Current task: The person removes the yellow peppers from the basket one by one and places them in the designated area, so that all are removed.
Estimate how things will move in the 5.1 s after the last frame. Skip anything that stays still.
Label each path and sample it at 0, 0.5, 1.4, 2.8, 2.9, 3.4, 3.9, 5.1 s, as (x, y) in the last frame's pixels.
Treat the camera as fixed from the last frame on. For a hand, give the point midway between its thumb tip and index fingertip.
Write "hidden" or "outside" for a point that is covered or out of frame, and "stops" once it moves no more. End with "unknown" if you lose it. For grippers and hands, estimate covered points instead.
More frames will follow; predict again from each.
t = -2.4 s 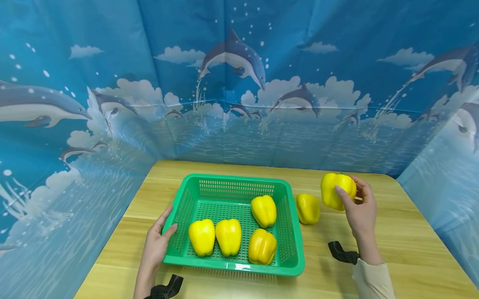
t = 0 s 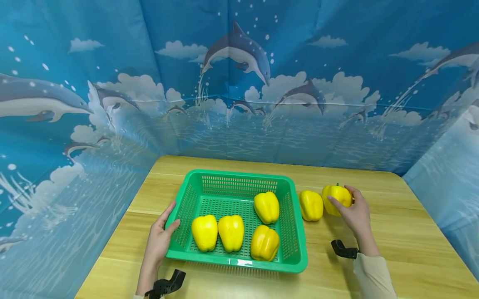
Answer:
right hand: (346, 191) (345, 192) (342, 194) (344, 193) (344, 193) (350, 191) (335, 178) (268, 187)

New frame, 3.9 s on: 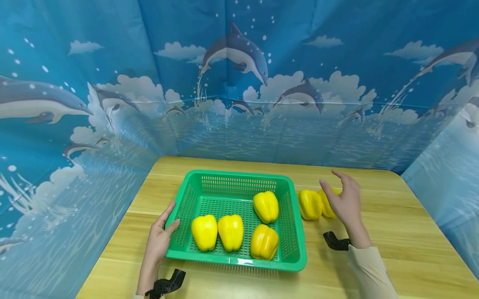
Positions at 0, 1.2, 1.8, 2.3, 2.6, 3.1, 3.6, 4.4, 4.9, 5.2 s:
right hand: (334, 176) (267, 186) (265, 194) (266, 198) (266, 199) (266, 197) (265, 197) (266, 198) (265, 196) (265, 190)

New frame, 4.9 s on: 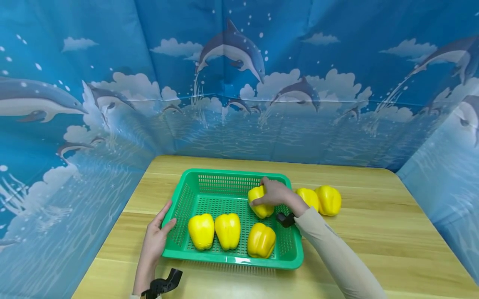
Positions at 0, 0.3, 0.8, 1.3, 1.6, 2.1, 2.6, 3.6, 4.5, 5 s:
yellow bell pepper: (261, 202) (260, 197) (263, 192) (280, 184) (300, 180) (325, 187) (351, 191) (362, 199) (354, 204) (353, 205)
right hand: (263, 194) (263, 189) (264, 183) (283, 175) (305, 170) (333, 177) (360, 181) (372, 191) (367, 193) (367, 195)

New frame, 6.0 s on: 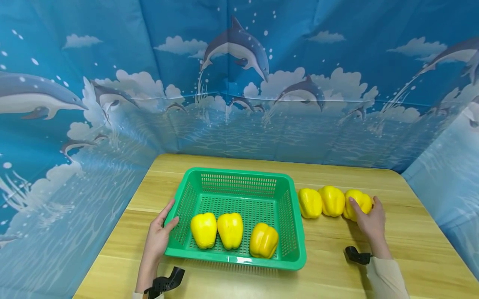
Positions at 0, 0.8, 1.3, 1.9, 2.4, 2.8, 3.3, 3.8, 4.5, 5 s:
right hand: (373, 198) (368, 181) (346, 179) (302, 182) (254, 191) (228, 208) (211, 216) (208, 226) (204, 224) (204, 223)

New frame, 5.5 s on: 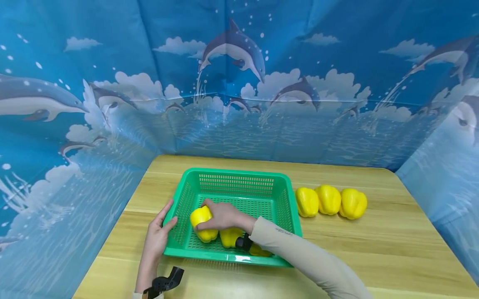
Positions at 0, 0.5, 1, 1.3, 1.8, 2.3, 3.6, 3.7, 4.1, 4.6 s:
yellow bell pepper: (204, 224) (204, 214) (210, 206) (221, 196) (252, 185) (295, 191) (327, 226) (325, 228) (321, 231) (320, 231)
right hand: (205, 218) (209, 206) (216, 200) (227, 190) (258, 181) (304, 186) (336, 218) (335, 220) (331, 225) (330, 223)

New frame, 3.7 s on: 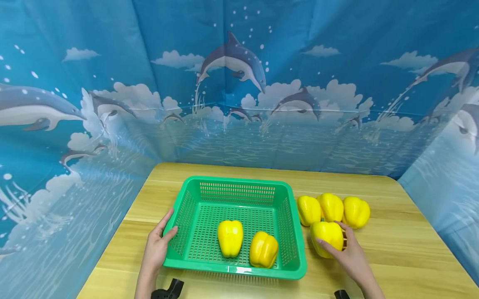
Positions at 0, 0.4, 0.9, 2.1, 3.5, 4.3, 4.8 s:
right hand: (336, 230) (332, 234) (332, 233) (338, 232) (299, 203) (248, 209) (234, 223)

